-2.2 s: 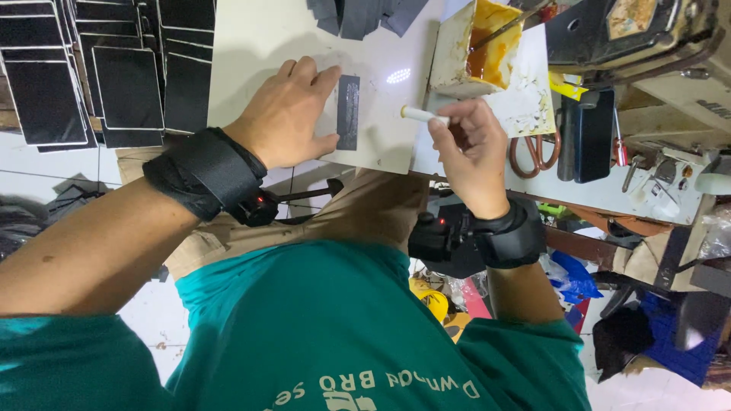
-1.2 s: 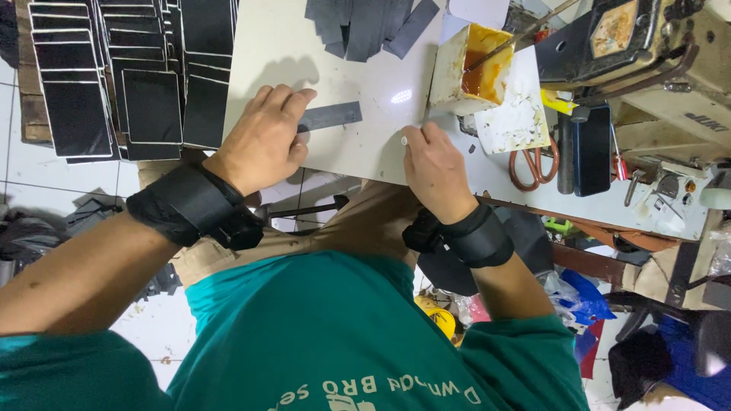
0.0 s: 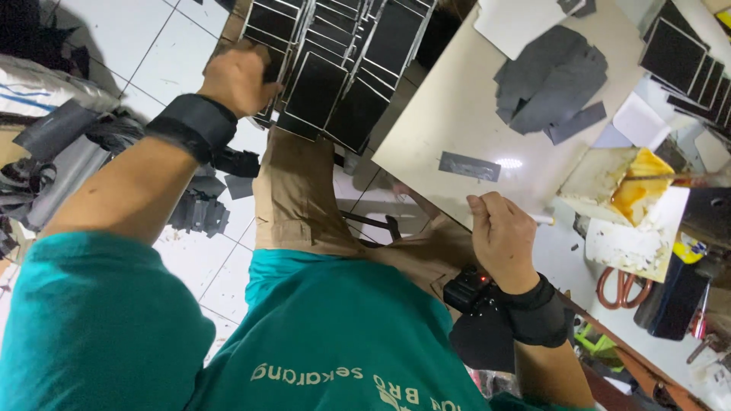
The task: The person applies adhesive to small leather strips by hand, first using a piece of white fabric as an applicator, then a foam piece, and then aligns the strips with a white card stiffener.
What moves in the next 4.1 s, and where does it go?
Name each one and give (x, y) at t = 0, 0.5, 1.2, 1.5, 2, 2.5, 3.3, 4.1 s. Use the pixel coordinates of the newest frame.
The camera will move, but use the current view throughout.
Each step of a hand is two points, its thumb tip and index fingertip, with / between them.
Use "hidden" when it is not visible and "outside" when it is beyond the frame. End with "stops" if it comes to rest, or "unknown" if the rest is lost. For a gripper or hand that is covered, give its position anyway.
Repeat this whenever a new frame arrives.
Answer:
white card with black backing: (265, 71) (265, 69) (283, 65) (451, 100) (484, 189) (468, 194) (468, 184) (474, 179)
left hand: (278, 84)/(258, 71) (272, 90)/(229, 55) (291, 82)/(296, 59) (426, 129)/(412, 94) (462, 181)/(450, 176) (445, 191)/(423, 197) (450, 185)/(421, 197) (448, 181)/(421, 195)
right hand: (469, 198)/(482, 213) (457, 194)/(463, 199) (465, 196)/(464, 183) (489, 198)/(489, 200) (494, 205)/(497, 196) (477, 206)/(485, 188) (478, 198)/(485, 187) (476, 195)/(485, 179)

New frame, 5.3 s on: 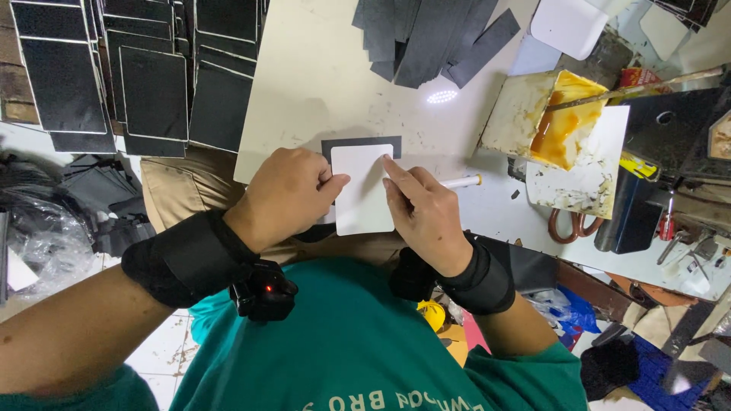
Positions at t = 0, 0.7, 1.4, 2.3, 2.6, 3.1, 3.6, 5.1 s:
dark gray leather strip: (361, 142) (361, 142) (361, 142) (377, 125) (397, 91) outside outside hidden
white card with black backing: (363, 190) (368, 195) (383, 225) (386, 217) (397, 195) outside outside outside
left hand: (348, 180)/(322, 200) (341, 180)/(324, 175) (330, 188)/(352, 148) (347, 185)/(333, 156) (323, 134)/(316, 108) outside outside outside
right hand: (388, 182)/(385, 158) (389, 183)/(385, 159) (401, 191)/(393, 142) (402, 181)/(417, 185) (422, 175)/(420, 176) (407, 177)/(410, 175) (409, 194)/(420, 187) (452, 205)/(458, 170)

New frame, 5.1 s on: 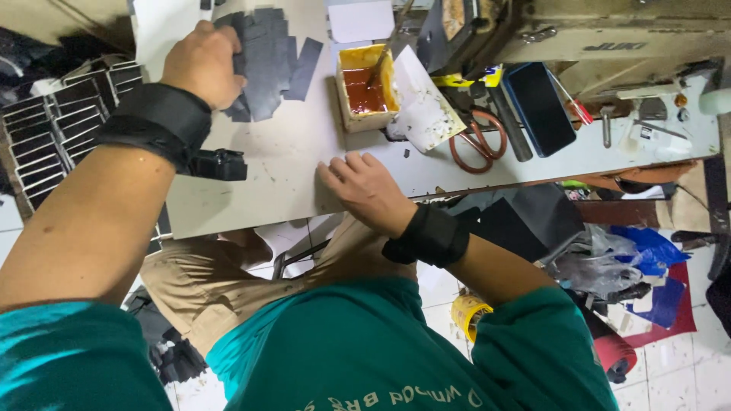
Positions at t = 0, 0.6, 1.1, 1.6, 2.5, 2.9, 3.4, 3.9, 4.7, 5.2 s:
white glue applicator stick: hidden (390, 94) (373, 72) (373, 71) (365, 77) (371, 77) (383, 87) (396, 84) (295, 134) (296, 134)
dark gray leather strip: hidden hidden (269, 164) (269, 164) (278, 166) (287, 175) (285, 178) (285, 178) (283, 167) (282, 166)
dark gray leather strip: hidden hidden (286, 136) (271, 153) hidden hidden hidden hidden hidden hidden
left hand: (242, 82)/(234, 48) (244, 81)/(238, 50) (276, 140)/(279, 115) (267, 155)/(273, 133) (254, 178)/(271, 177) (280, 158)/(288, 149) (275, 154)/(276, 143) (283, 190)/(282, 158) (292, 188)/(284, 147) (292, 190)/(283, 145)
right hand: (345, 188)/(321, 161) (392, 101)/(394, 82) (372, 76)/(372, 63) (374, 71)/(372, 60) (370, 77)/(365, 66) (377, 65)/(375, 54) (395, 75)/(385, 63) (408, 74)/(405, 64) (306, 130)/(301, 118) (305, 130)/(299, 119)

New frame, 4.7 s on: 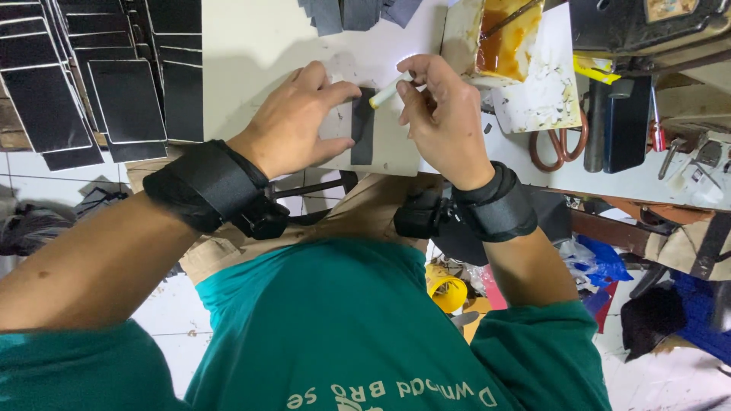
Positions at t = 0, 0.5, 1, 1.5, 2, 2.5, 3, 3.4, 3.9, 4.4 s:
white glue applicator stick: (389, 90) (386, 87) (380, 132) (380, 99) (368, 139) (375, 134) (371, 164) (373, 161) (371, 154) (455, 137)
left hand: (346, 145)/(355, 93) (346, 147)/(356, 91) (344, 146)/(355, 88) (343, 149)/(353, 90) (341, 140)/(351, 90) (348, 122)/(351, 94) stops
right hand: (401, 88)/(400, 71) (394, 85)/(393, 68) (391, 128)/(386, 108) (393, 99)/(390, 80) (382, 137)/(378, 120) (387, 132)/(381, 116) (381, 156)/(373, 140) (387, 158)/(376, 143) (382, 153)/(374, 139) (454, 144)/(467, 134)

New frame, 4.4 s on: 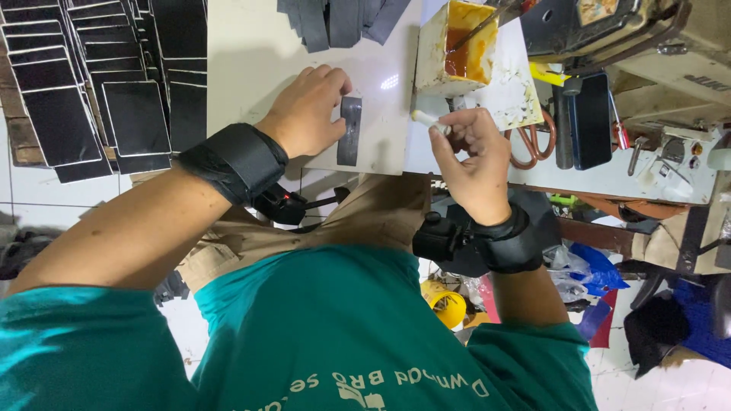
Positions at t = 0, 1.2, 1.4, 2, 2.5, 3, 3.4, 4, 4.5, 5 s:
white glue applicator stick: (429, 120) (402, 123) (398, 123) stops
dark gray leather strip: (349, 131) (297, 137) (299, 134) (303, 132) (295, 134) stops
glue-stained white paper sheet: (509, 89) (509, 89) (509, 89) (509, 89) (509, 89) (509, 89) (509, 89) (509, 89) (502, 108) (478, 114)
left hand: (341, 123)/(343, 101) (294, 124)/(307, 123) (299, 121)/(311, 117) (299, 115)/(310, 114) (282, 117)/(287, 107) (261, 116)/(266, 103) (256, 118)/(260, 106) (256, 121)/(260, 109) (261, 122)/(263, 109) (262, 122)/(265, 107)
right hand: (433, 133)/(443, 123) (390, 143)/(378, 114) (393, 157)/(367, 119) (393, 163)/(368, 141) (397, 153)/(365, 121) (365, 170)/(366, 125) (367, 152)/(369, 112) (493, 136)/(534, 104) (520, 140)/(556, 113) (492, 138)/(514, 111)

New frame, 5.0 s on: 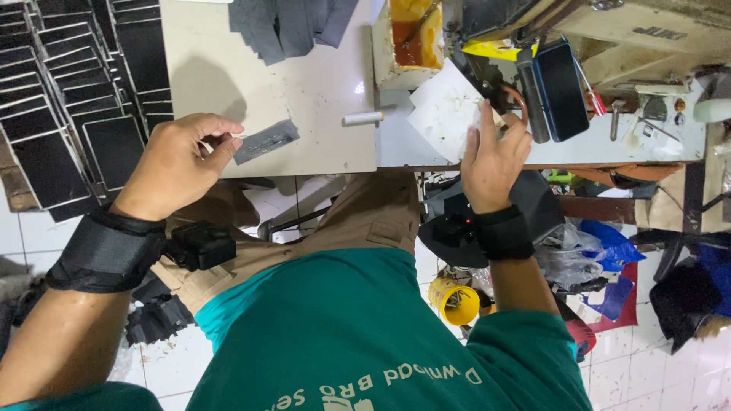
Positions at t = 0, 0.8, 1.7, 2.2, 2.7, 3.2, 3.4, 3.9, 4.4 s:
glue-stained white paper sheet: (450, 112) (442, 125) stops
white card with black backing: (50, 170) (50, 170) (72, 189) (42, 196) (195, 132) (286, 145) (275, 180) (270, 184) (266, 179)
left hand: (238, 144)/(240, 130) (84, 180)/(74, 174) (104, 193)/(44, 191) (49, 188)/(46, 186) (225, 147)/(216, 172) (272, 164)/(267, 165) (271, 203)/(271, 206) (273, 205)/(272, 220) (272, 198)/(273, 214)
right hand: (467, 134)/(484, 105) (450, 137)/(465, 138) (377, 139)/(384, 133) (357, 139)/(366, 142) (285, 167)/(279, 105) (326, 154)/(300, 120) (313, 188)/(322, 120) (311, 187)/(309, 166) (301, 182)/(295, 160)

